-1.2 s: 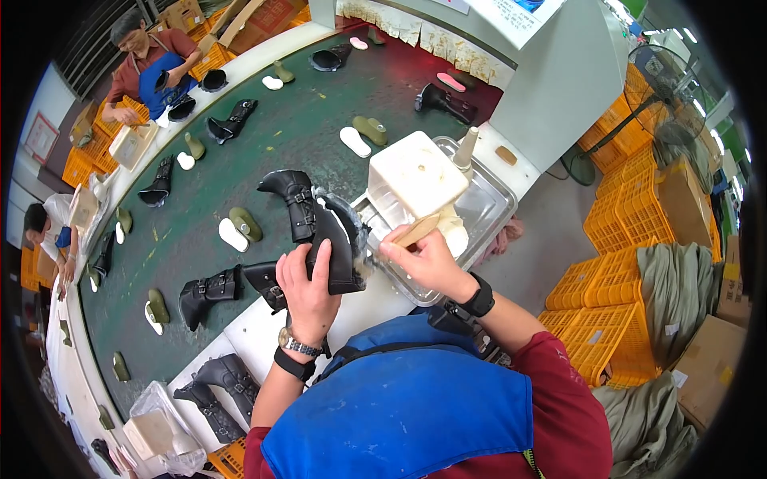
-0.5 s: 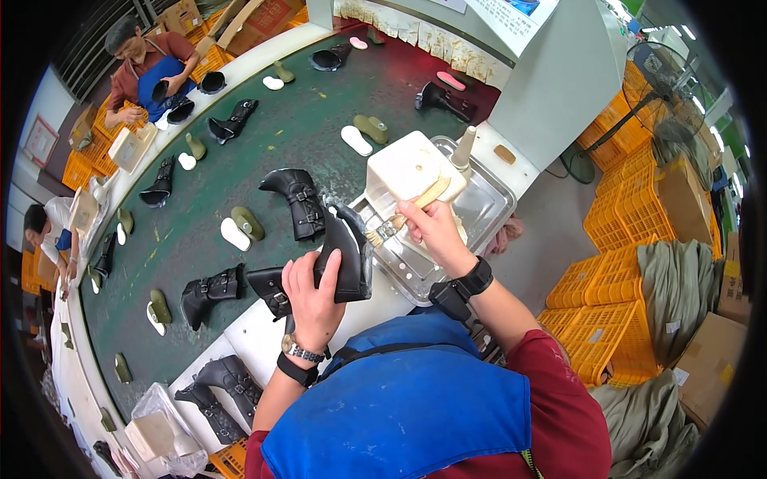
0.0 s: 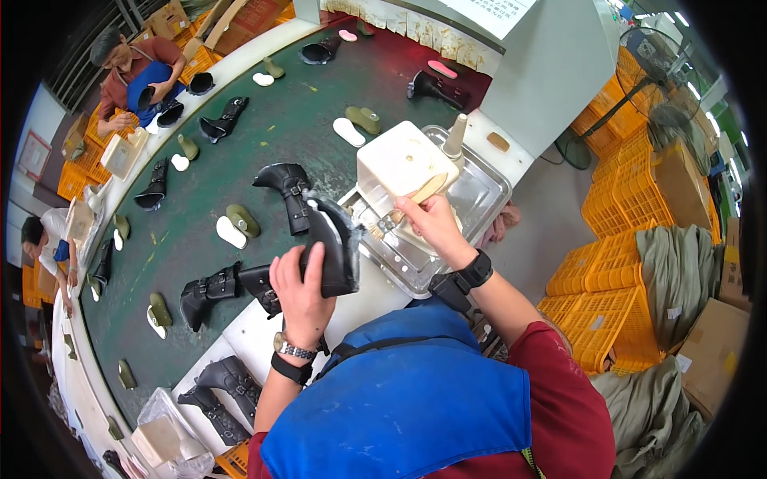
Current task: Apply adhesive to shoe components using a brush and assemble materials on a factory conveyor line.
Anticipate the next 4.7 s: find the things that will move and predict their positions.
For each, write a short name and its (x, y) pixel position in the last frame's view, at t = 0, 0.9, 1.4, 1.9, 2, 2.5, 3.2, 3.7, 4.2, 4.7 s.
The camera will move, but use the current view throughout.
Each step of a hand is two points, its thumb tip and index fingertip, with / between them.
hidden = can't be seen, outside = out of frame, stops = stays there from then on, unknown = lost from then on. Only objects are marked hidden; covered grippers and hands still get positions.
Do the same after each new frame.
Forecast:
pair of black buckled boot uppers: (316, 261) (261, 276) (313, 304) (326, 313) (329, 315) (326, 320) (305, 308) (263, 271) (272, 279) (278, 281)
wooden-handled glue brush: (405, 206) (425, 234) (457, 228) (381, 203) (346, 227) (361, 238) (351, 225) (346, 278) (343, 271) (366, 243)
left hand: (325, 280)/(313, 244) (215, 274)/(252, 244) (269, 304)/(305, 280) (291, 303)/(331, 284) (295, 306)/(333, 284) (302, 333)/(333, 291) (299, 332)/(314, 287) (271, 284)/(237, 271) (277, 295)/(260, 275) (286, 300)/(275, 274)
right hand: (402, 200)/(397, 209) (419, 235)/(427, 241) (447, 232)/(457, 233) (367, 208)/(364, 215) (329, 236)/(335, 236) (348, 254)/(371, 251) (337, 231)/(334, 229) (328, 282)/(327, 282) (323, 280)/(326, 276) (353, 244)/(351, 246)

